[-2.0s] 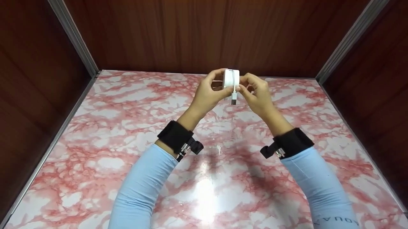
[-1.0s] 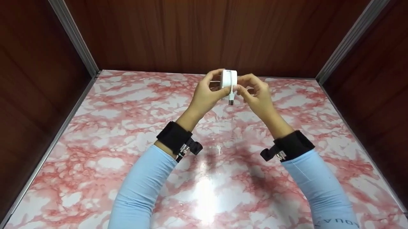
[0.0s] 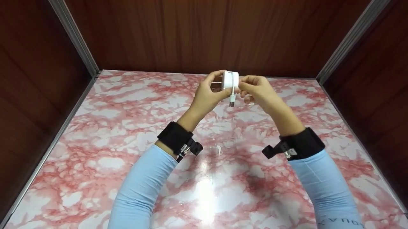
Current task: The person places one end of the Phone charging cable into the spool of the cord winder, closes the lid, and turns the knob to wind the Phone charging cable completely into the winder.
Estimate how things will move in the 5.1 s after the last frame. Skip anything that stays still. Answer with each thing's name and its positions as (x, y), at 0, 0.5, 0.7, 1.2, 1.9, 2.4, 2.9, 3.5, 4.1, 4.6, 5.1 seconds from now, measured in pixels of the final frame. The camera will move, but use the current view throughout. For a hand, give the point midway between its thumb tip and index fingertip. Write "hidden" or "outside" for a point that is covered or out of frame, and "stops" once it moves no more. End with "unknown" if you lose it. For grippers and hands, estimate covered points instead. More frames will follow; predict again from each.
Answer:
right hand: (240, 82) (239, 84) (240, 85) (237, 86) (237, 89) (234, 86) (237, 88) (238, 85) (237, 89) stops

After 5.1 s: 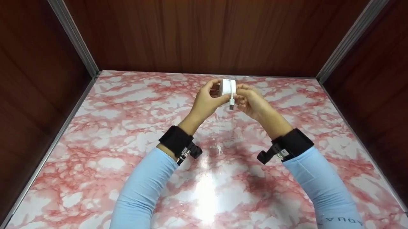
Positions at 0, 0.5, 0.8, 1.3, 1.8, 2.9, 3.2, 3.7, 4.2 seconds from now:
white charging cable: (232, 99) (231, 98) (229, 97) (235, 83) (236, 83) (233, 81) (235, 81) (234, 83) (231, 80)

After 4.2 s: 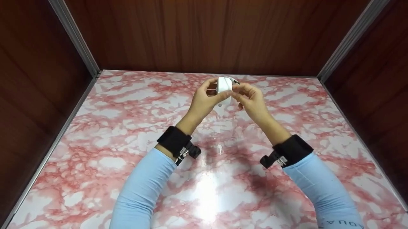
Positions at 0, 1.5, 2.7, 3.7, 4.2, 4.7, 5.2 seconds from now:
white cord winder: (225, 86) (227, 89) (229, 92) (225, 92) (226, 91) (226, 93) (228, 94)
left hand: (229, 84) (230, 87) (234, 90) (230, 90) (231, 90) stops
right hand: (233, 91) (234, 92) (238, 98) (237, 93) (235, 96) stops

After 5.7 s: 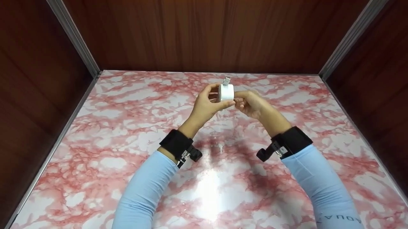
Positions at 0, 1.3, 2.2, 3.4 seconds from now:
white charging cable: (226, 81) (226, 80) (226, 82) (232, 94)
right hand: (235, 95) (236, 94) (236, 94) (252, 117)

